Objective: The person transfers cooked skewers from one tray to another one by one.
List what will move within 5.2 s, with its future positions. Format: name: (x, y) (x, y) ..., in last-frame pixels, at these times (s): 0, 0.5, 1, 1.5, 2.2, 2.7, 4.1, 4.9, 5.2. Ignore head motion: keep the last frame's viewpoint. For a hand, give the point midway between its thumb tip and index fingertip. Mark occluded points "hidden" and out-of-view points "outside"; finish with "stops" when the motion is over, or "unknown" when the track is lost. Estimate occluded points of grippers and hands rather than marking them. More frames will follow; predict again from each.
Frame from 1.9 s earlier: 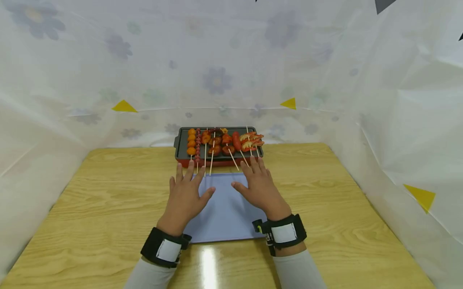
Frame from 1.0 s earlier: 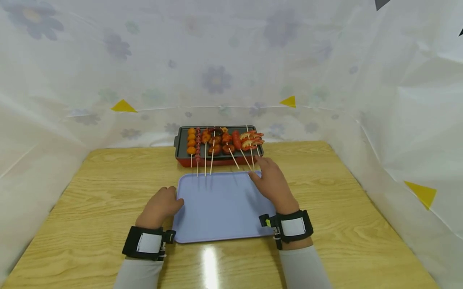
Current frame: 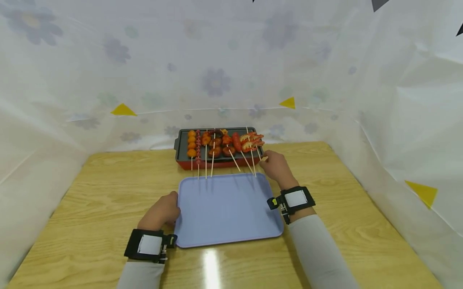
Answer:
shrimp skewer: (252, 141) (253, 142) (253, 142) (259, 138) (271, 140) (270, 156) (262, 187) stops
right hand: (264, 159) (264, 160) (267, 163) (272, 162) (280, 166) (281, 181) (274, 207) (263, 182) (262, 168)

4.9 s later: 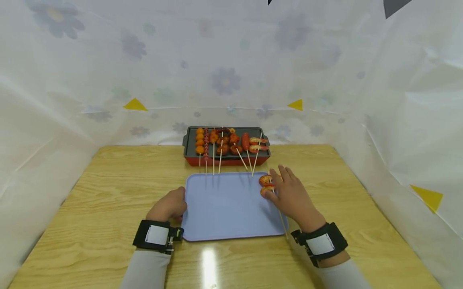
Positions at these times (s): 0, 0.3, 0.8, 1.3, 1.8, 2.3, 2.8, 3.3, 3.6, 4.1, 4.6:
shrimp skewer: (257, 144) (257, 144) (257, 144) (257, 144) (258, 144) (258, 143) (263, 141) (265, 144) (267, 148) (272, 163) (266, 177)
right hand: (270, 181) (270, 168) (258, 159) (264, 158) (265, 164) (265, 164) (269, 163) (272, 166) (276, 170) (281, 183) (277, 203)

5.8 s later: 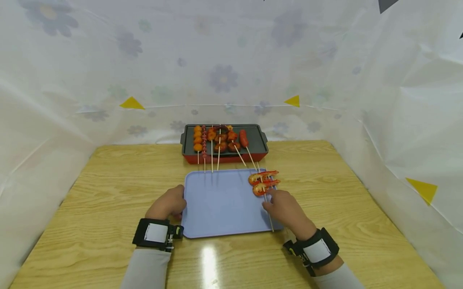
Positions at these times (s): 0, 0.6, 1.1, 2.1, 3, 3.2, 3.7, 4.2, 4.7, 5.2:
red sausage skewer: (243, 138) (243, 138) (243, 138) (243, 138) (245, 140) (248, 139) (251, 142) (249, 166) (245, 178) (246, 182)

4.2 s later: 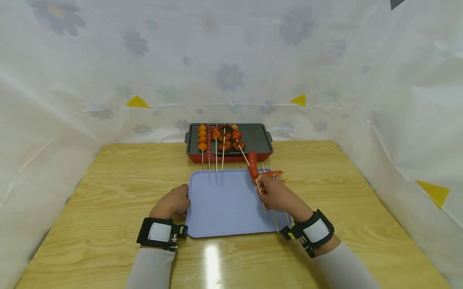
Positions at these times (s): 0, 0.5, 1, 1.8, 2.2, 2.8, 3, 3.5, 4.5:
red sausage skewer: (253, 165) (250, 178) (251, 181) stops
right hand: (262, 194) (260, 203) (259, 202) (257, 189) (256, 179) (246, 157) (244, 152) (248, 154) (252, 155)

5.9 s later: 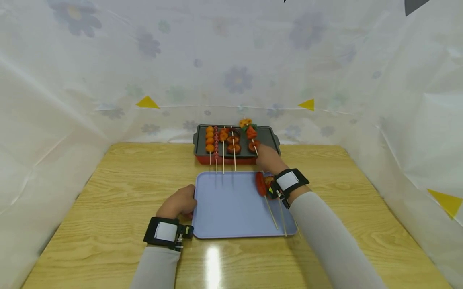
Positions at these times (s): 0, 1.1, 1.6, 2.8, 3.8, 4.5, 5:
mixed vegetable and mushroom skewer: (251, 134) (257, 152) (256, 171) (250, 184) stops
right hand: (261, 159) (263, 185) (264, 204) (261, 214) (257, 189) (286, 177) (295, 186)

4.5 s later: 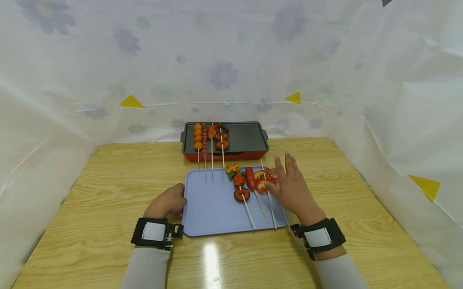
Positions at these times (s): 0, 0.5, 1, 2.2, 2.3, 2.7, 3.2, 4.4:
left hand: (186, 197) (187, 198) (187, 197) (187, 197) (187, 197) (187, 185) (216, 168) (224, 148)
right hand: (273, 171) (284, 180) (280, 187) stops

